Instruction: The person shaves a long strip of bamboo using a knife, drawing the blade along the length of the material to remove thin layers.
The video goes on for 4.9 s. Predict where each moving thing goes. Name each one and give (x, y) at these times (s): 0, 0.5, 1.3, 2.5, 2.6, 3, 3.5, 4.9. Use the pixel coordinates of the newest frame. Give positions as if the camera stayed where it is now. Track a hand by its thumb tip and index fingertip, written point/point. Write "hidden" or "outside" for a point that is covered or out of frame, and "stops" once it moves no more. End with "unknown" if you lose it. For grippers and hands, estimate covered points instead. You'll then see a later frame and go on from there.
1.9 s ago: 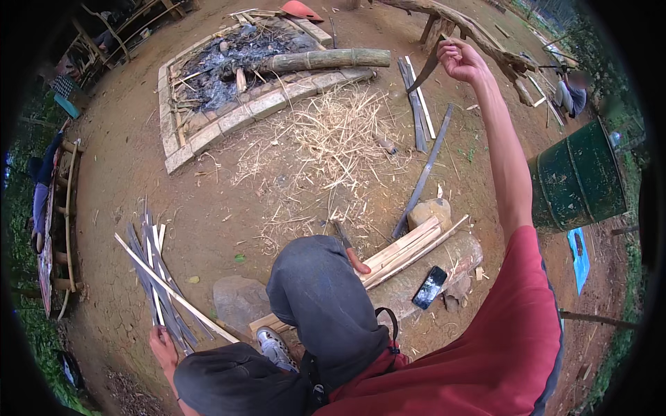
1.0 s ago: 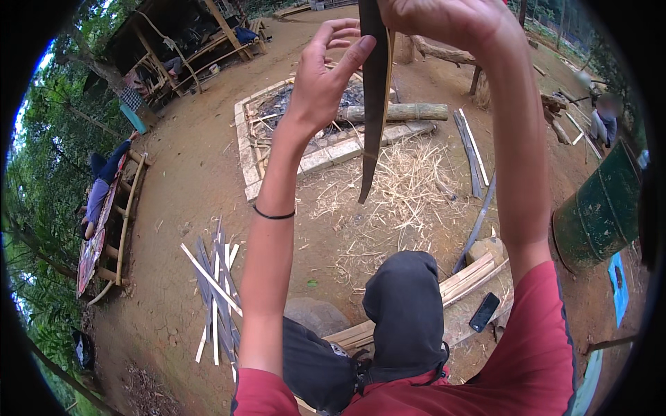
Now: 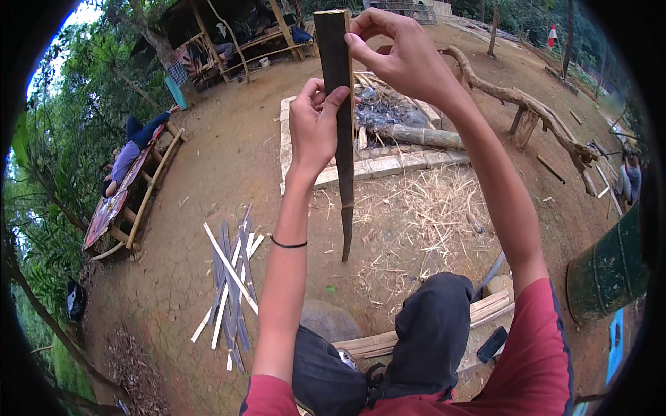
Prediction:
long bamboo strip with dark outer skin: (343, 140) (319, 148) (292, 165) (296, 169) (296, 172) (305, 153) (312, 156) (311, 154)
left hand: (345, 85)/(343, 92) (317, 94)/(318, 96) (285, 115)/(287, 111) (262, 109)/(286, 143) (257, 110)/(285, 141) (272, 105)/(291, 116) (295, 102)/(291, 129) (287, 85)/(286, 93)
right hand: (345, 38)/(351, 35) (311, 46)/(314, 44) (267, 63)/(265, 64) (250, 72)/(243, 48) (257, 76)/(246, 50) (292, 57)/(273, 48) (292, 73)/(297, 60) (391, 164)/(397, 158)

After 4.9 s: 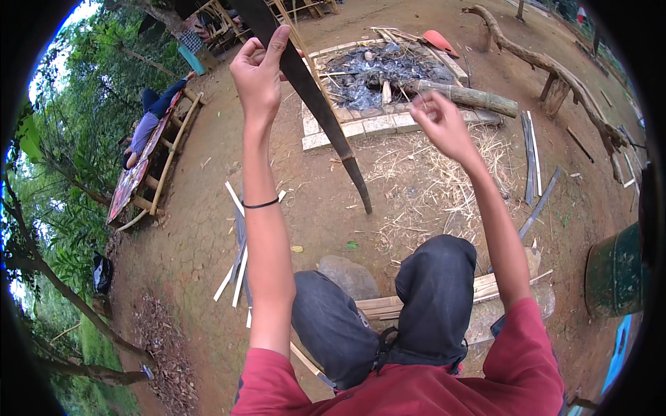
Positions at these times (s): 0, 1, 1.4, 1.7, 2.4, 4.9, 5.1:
long bamboo strip with dark outer skin: (316, 102) (312, 89) (328, 108) (313, 117) (341, 85) (289, 140) (294, 133)
knife with orange-red handle: hidden (465, 256) (465, 256) (465, 256) (456, 238) (339, 175) (342, 171)
left hand: (283, 33)/(285, 42) (259, 16)/(267, 29) (272, 19)/(272, 31) (243, 18)/(243, 23) (308, 4)/(308, 19) (194, 63)/(208, 71) (203, 23)/(227, 39)
right hand: (409, 114)/(417, 108) (468, 296)/(477, 287) (469, 307)/(476, 298) (464, 310)/(474, 302) (451, 249)/(455, 256) (356, 195)/(368, 203) (356, 189)/(367, 199)

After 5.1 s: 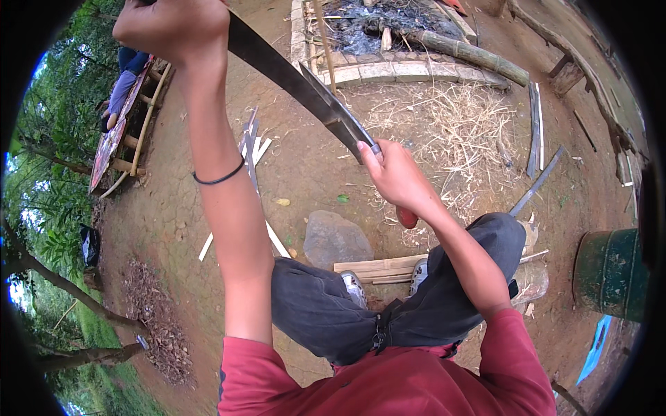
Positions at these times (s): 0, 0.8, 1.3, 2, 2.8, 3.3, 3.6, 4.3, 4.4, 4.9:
long bamboo strip with dark outer skin: (283, 73) (284, 61) (292, 54) (294, 52) (259, 75) (254, 54) (279, 33) (318, 27) (318, 26) (298, 53)
knife with orange-red handle: (354, 129) (348, 116) (359, 131) (354, 178) (390, 186) (324, 105) (348, 109) (357, 97) (364, 95) (356, 138)
right hand: (360, 148)/(372, 160) (351, 140)/(362, 157) (357, 147)/(365, 171) (352, 187)/(364, 205) (389, 199)/(395, 212) (331, 132)/(349, 155) (343, 127)/(360, 155) (358, 124)/(370, 155) (364, 120)/(375, 151) (353, 155)/(372, 178)

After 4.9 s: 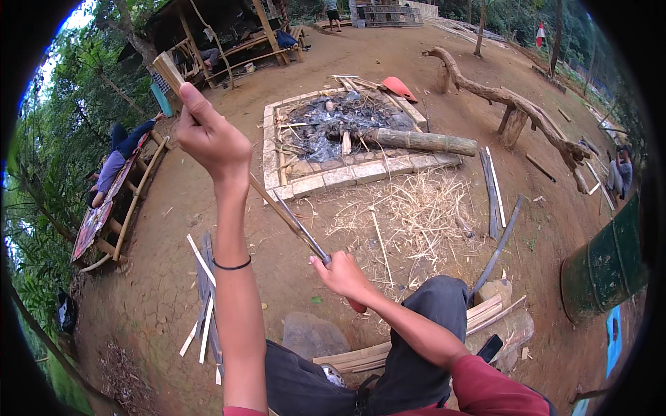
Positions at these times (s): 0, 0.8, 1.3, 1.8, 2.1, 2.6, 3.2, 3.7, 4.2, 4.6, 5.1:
long bamboo strip with dark outer skin: (260, 189) (271, 183) (276, 176) (276, 179) (279, 187) (264, 187) (258, 193) (258, 186) (278, 183) (276, 190) (272, 197)
knife with orange-red handle: (314, 245) (324, 241) (324, 248) (310, 225) (339, 272) (311, 239) (323, 244) (310, 232) (309, 226) (308, 229) (306, 234)
left hand: (184, 87)/(211, 126) (199, 74)/(223, 113) (206, 72)/(234, 110) (210, 70)/(233, 111) (208, 76)/(235, 118) (192, 84)/(219, 121) (183, 89)/(213, 124) (182, 86)/(212, 121) (207, 73)/(231, 115) (198, 82)/(227, 122) (191, 89)/(222, 130)
right hand: (314, 259)/(332, 277) (323, 259)/(330, 275) (327, 260)/(337, 269) (316, 249)/(328, 261) (338, 277)/(347, 284) (315, 259)/(329, 275) (326, 261)/(326, 276) (315, 251)/(315, 270) (319, 254)/(326, 263) (314, 249)/(321, 258) (311, 251)/(317, 268)

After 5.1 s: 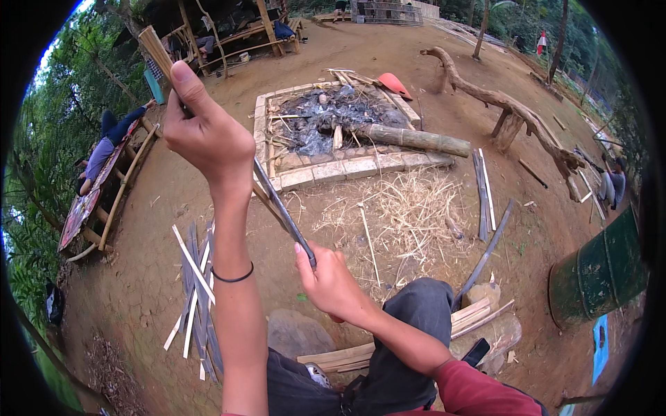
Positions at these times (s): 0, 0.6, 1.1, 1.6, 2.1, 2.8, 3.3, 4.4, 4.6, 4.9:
long bamboo strip with dark outer skin: (259, 192) (260, 190) (253, 187) (249, 195) (250, 195) (235, 194) (245, 194) (236, 188) (243, 187) (245, 191)
knife with orange-red handle: (295, 231) (309, 247) (309, 250) (315, 261) stops
left hand: (176, 68)/(208, 115) (174, 68)/(210, 111) (164, 77)/(198, 121) (158, 91)/(198, 132) (159, 82)/(198, 125) (139, 98)/(180, 137) (155, 91)/(193, 135) (151, 87)/(185, 128) (157, 80)/(193, 122) (160, 78)/(195, 122)
right hand: (299, 250)/(305, 267) (312, 263)/(322, 281) (312, 265)/(323, 283) (317, 270)/(329, 290) (316, 272)/(324, 286) (315, 280)/(326, 289) (315, 285)/(321, 286) (314, 279)/(320, 290) (315, 278)/(323, 285) (311, 274)/(317, 288)

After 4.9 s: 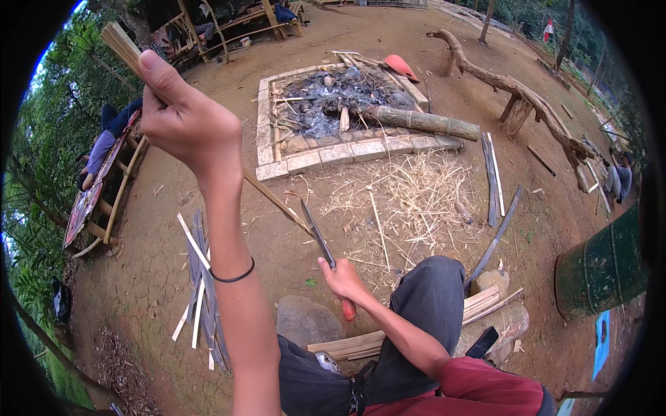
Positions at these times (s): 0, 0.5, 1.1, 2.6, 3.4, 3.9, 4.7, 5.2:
long bamboo strip with dark outer skin: (252, 181) (253, 181) (260, 194) (252, 194) (287, 195) (310, 193) (305, 195) (309, 185)
knife with orange-red handle: (325, 251) (317, 242) (310, 233) (341, 205) (325, 259) (338, 240) (354, 204) (357, 220)
left hand: (148, 58)/(191, 105) (138, 64)/(189, 103) (142, 80)/(191, 102) (119, 116)/(175, 115) (130, 108)/(199, 114) (138, 104)/(229, 102) (159, 78)/(234, 82) (174, 74)/(241, 83)
right hand: (321, 262)/(327, 276) (318, 257)/(319, 271) (314, 251)/(321, 271) (345, 231)/(348, 258) (337, 263)/(340, 279) (346, 257)/(351, 281) (356, 233)/(357, 259) (360, 244)/(363, 270)

